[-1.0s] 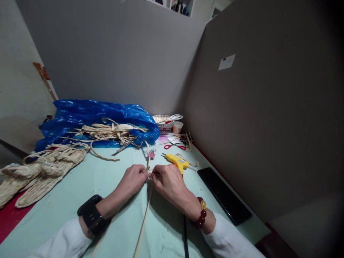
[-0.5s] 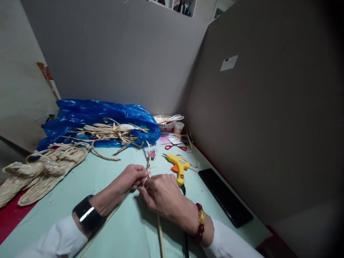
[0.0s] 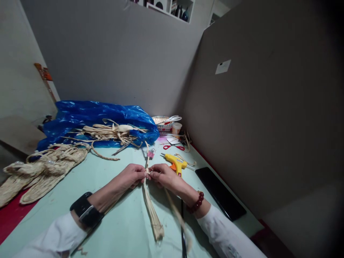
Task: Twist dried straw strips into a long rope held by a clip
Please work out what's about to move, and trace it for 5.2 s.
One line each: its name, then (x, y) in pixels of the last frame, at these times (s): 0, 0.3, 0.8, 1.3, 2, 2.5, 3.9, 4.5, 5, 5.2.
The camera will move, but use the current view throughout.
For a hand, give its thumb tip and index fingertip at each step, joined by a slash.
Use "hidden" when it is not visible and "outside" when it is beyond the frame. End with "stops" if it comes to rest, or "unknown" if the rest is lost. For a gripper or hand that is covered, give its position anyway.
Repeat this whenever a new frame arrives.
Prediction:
left hand: (150, 174)/(145, 179) (147, 174)/(144, 183) (150, 179)/(151, 192) (150, 171)/(143, 180) (153, 170)/(148, 178) (151, 173)/(145, 179) (149, 178)/(144, 177) (148, 177)/(143, 186) (144, 174)/(143, 179) (145, 179)/(148, 185)
right hand: (149, 174)/(149, 179) (149, 174)/(150, 178) (149, 173)/(149, 175) (149, 171)/(151, 172) (149, 173)/(150, 171) (154, 175)/(151, 183) (154, 178)/(157, 174) (147, 174)/(149, 179) stops

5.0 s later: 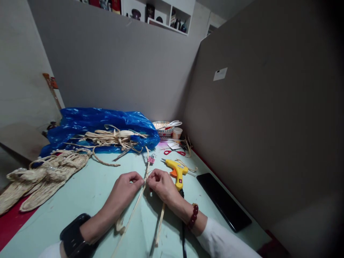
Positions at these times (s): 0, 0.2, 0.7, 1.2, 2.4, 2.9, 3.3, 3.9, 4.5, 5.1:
left hand: (144, 181)/(144, 186) (146, 186)/(148, 192) (146, 211)/(157, 207) (154, 183)/(151, 187) (147, 184)/(142, 189) (151, 184)/(146, 191) (149, 185)/(144, 194) (146, 197)/(154, 195) (150, 183)/(148, 187) (152, 181)/(146, 186)
right hand: (150, 183)/(150, 184) (150, 183)/(149, 185) (146, 182)/(149, 183) (152, 179)/(154, 181) (147, 194)/(146, 194) (149, 184)/(148, 189) (149, 183)/(149, 189) (150, 184)/(149, 191) (149, 183)/(148, 189) (150, 186)/(150, 193)

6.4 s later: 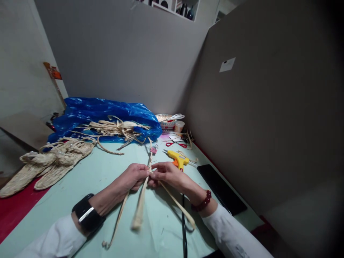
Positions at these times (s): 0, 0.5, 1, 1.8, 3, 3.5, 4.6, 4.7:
left hand: (155, 174)/(151, 179) (151, 172)/(149, 180) (148, 189)/(156, 187) (155, 174)/(151, 176) (153, 175)/(147, 180) (154, 177)/(151, 182) (155, 171)/(151, 179) (156, 172)/(153, 177)
right hand: (151, 174)/(149, 172) (154, 172)/(153, 178) (153, 174)/(152, 179) (153, 173)/(151, 176) (154, 171)/(156, 177) (152, 175)/(155, 183) (155, 173)/(152, 180) (154, 173)/(152, 180)

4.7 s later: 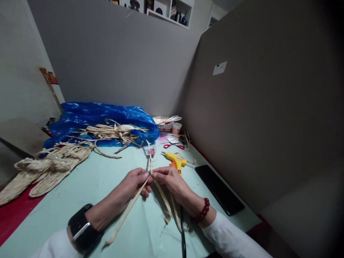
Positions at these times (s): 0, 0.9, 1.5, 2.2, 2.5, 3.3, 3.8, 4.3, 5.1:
left hand: (154, 174)/(150, 180) (150, 179)/(149, 185) (151, 179)/(151, 181) (151, 178)/(149, 176) (150, 179)/(148, 181) (144, 191)/(155, 182) (169, 201)/(171, 213) (157, 179)/(158, 180) (155, 179)/(150, 188)
right hand: (151, 175)/(149, 183) (149, 185)/(152, 193) (146, 180)/(146, 185) (149, 178)/(149, 185) (150, 176)/(149, 182) (152, 176)/(150, 182) (154, 169)/(155, 175) (155, 169)/(157, 172) (155, 181)/(152, 187)

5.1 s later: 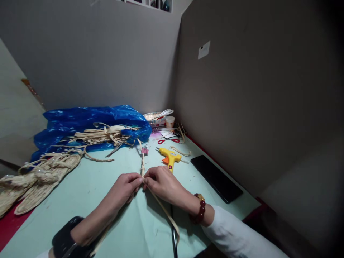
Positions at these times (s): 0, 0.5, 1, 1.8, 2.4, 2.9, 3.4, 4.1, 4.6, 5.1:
braided straw rope with loose strips: (143, 177) (142, 176) (133, 172) (133, 173) (138, 168) (138, 169) (138, 170) (135, 169) (128, 166) (125, 158)
left hand: (147, 177)/(143, 187) (144, 183)/(138, 190) (135, 177)/(127, 181) (136, 177)/(129, 181) (140, 172)/(137, 184) unknown
right hand: (148, 180)/(145, 186) (147, 194)/(144, 196) (156, 172)/(150, 188) (138, 215)/(136, 220) (132, 177)/(137, 180) unknown

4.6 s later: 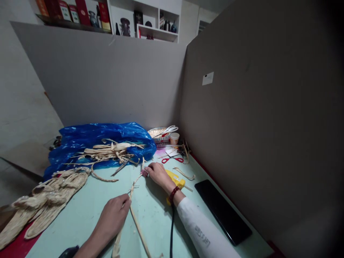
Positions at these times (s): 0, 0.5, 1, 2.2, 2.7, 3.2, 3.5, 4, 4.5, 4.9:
braided straw rope with loose strips: (132, 191) (129, 180) (122, 177) (136, 173) (136, 173) (137, 172) (137, 172) (137, 172) (137, 172) (139, 174)
left hand: (131, 198)/(127, 209) (129, 188)/(129, 197) (116, 179)/(117, 186) (136, 176)/(140, 172) (136, 176)/(139, 171) unknown

